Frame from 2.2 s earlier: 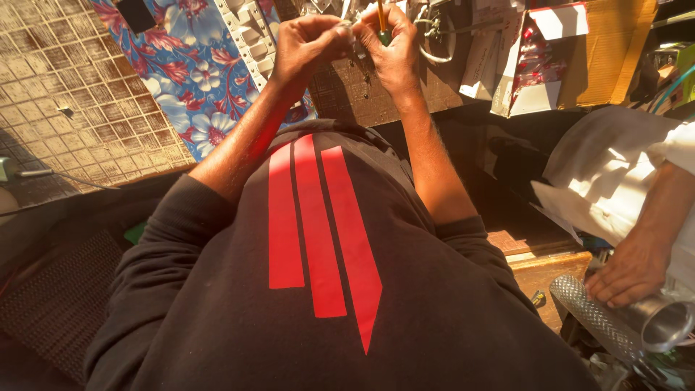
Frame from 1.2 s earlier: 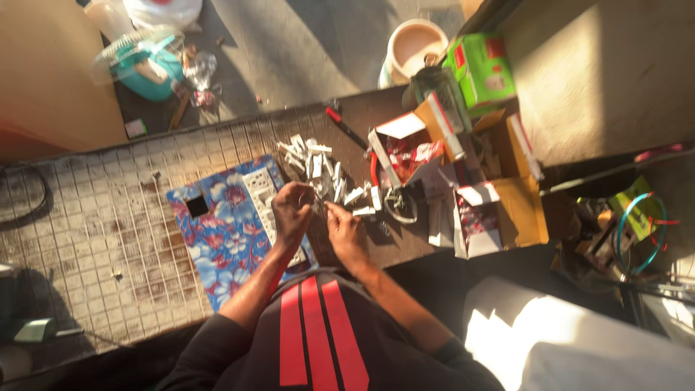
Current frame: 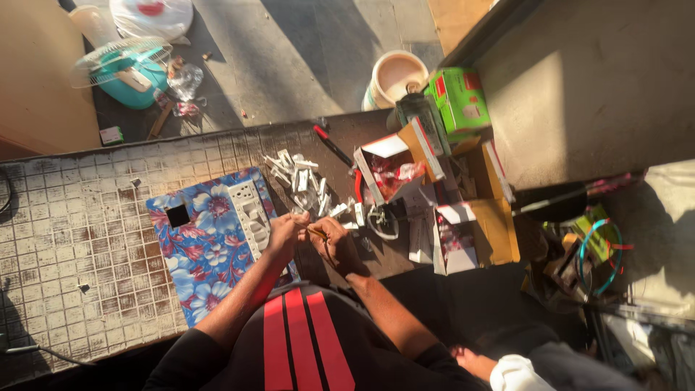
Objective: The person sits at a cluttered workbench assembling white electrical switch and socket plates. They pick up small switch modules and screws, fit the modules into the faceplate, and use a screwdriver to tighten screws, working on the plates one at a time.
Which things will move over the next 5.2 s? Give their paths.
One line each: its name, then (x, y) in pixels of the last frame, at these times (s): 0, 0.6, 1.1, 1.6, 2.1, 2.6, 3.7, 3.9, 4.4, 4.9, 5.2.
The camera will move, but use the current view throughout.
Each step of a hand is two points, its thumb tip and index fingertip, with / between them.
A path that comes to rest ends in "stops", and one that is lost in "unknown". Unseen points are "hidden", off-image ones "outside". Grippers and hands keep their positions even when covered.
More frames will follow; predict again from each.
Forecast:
yellow screwdriver with green handle: (318, 234) (345, 232) (335, 234) (334, 240) (324, 236) (323, 236) (337, 226) (329, 223) (311, 217) (267, 166) (265, 168)
left hand: (306, 210)/(307, 219) (305, 220)/(306, 214) (311, 230)/(309, 222) (306, 222)/(308, 212) (307, 229)/(312, 230) (306, 227)/(308, 236) (266, 206)/(307, 200) (278, 210)/(308, 203) (280, 223)/(281, 218) (211, 199)/(222, 188) (199, 203)/(220, 189)
right hand: (308, 231)/(310, 228) (322, 226)/(322, 224) (316, 234)/(312, 227) (318, 236)/(317, 228) (313, 236)/(316, 229) (312, 238)/(314, 237) (309, 239)/(309, 238) (309, 242)/(310, 240) (290, 224)/(293, 221) (252, 181)/(260, 181) (253, 182)/(263, 180)

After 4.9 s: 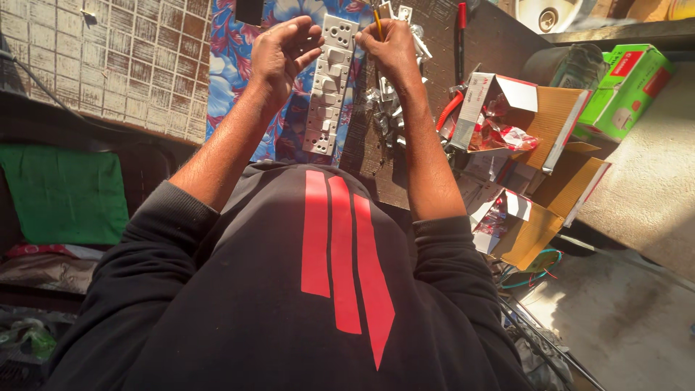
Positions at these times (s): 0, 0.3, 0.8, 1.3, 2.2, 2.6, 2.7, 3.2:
yellow screwdriver with green handle: (378, 22) (372, 22) (365, 72) (358, 121) (370, 120) (375, 120) (376, 120) (355, 15)
left hand: (295, 20)/(312, 11) (279, 15)/(308, 11) (283, 32)/(318, 25) (334, 105)/(347, 89) (324, 76)/(362, 90) (346, 98)/(358, 84) (350, 110)/(354, 88) (314, 39)/(314, 23)
right hand: (350, 29)/(357, 34) (348, 30)/(359, 34) (333, 55)/(340, 49) (338, 122)/(342, 118) (345, 135)/(347, 135) (352, 122)/(354, 122) (354, 110)/(358, 110) (337, 30)/(346, 28)

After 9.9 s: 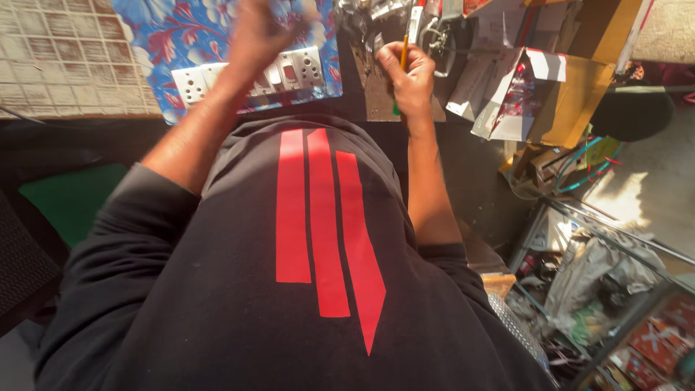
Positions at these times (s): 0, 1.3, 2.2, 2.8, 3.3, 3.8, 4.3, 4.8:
yellow screwdriver with green handle: (404, 56) hidden (377, 31) (396, 52) (383, 51) (382, 56) (373, 52) (349, 58)
small clear packet of screws: hidden outside (363, 24) (359, 7) (356, 31) (356, 35) (355, 39) (347, 47)
left hand: (308, 18)/outside outside (355, 22)/(354, 23) outside (357, 15)/(352, 16) (346, 44)/(342, 16) (344, 33)/(347, 29) (333, 39)/(345, 34)
right hand: (381, 48)/(381, 48) (347, 45)/(348, 21) (360, 41)/(357, 38) (374, 32)/(373, 28) (357, 31)/(356, 18) (361, 29)/(362, 23) (351, 34)/(352, 27) (336, 54)/(339, 46)

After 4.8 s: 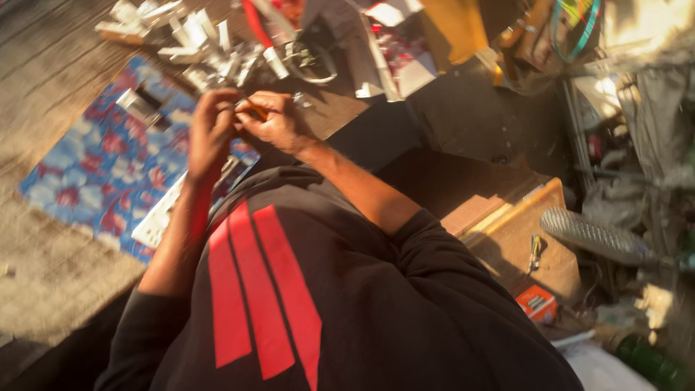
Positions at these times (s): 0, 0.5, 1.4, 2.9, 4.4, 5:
yellow screwdriver with green handle: (256, 110) (266, 110) (249, 67) (231, 82) (224, 66) (223, 43)
white switch module: (139, 106) (139, 106) (139, 106) (139, 106) (139, 106) (118, 81)
small clear packet of screws: (240, 106) (307, 88) (307, 88) (307, 88) (307, 88) hidden
left hand: (233, 107)/(239, 96) (171, 80)/(214, 52) (221, 84)/(217, 77) (207, 103)/(218, 95) (178, 77)/(171, 75) (174, 94)/(139, 69)
right hand: (243, 116)/(242, 108) (241, 118)/(243, 116) (232, 85)/(234, 83) (213, 99)/(206, 93) (196, 88)/(199, 83) (205, 68)/(210, 64)

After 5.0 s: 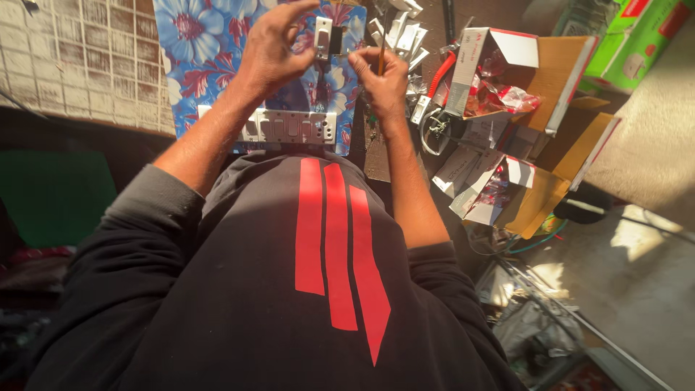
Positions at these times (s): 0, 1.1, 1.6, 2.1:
yellow screwdriver with green handle: (381, 60) (370, 18) (373, 28) (377, 38)
right hand: (352, 58)/(355, 58) (335, 24)/(341, 21) (335, 21)/(347, 18) (339, 35)/(345, 31)

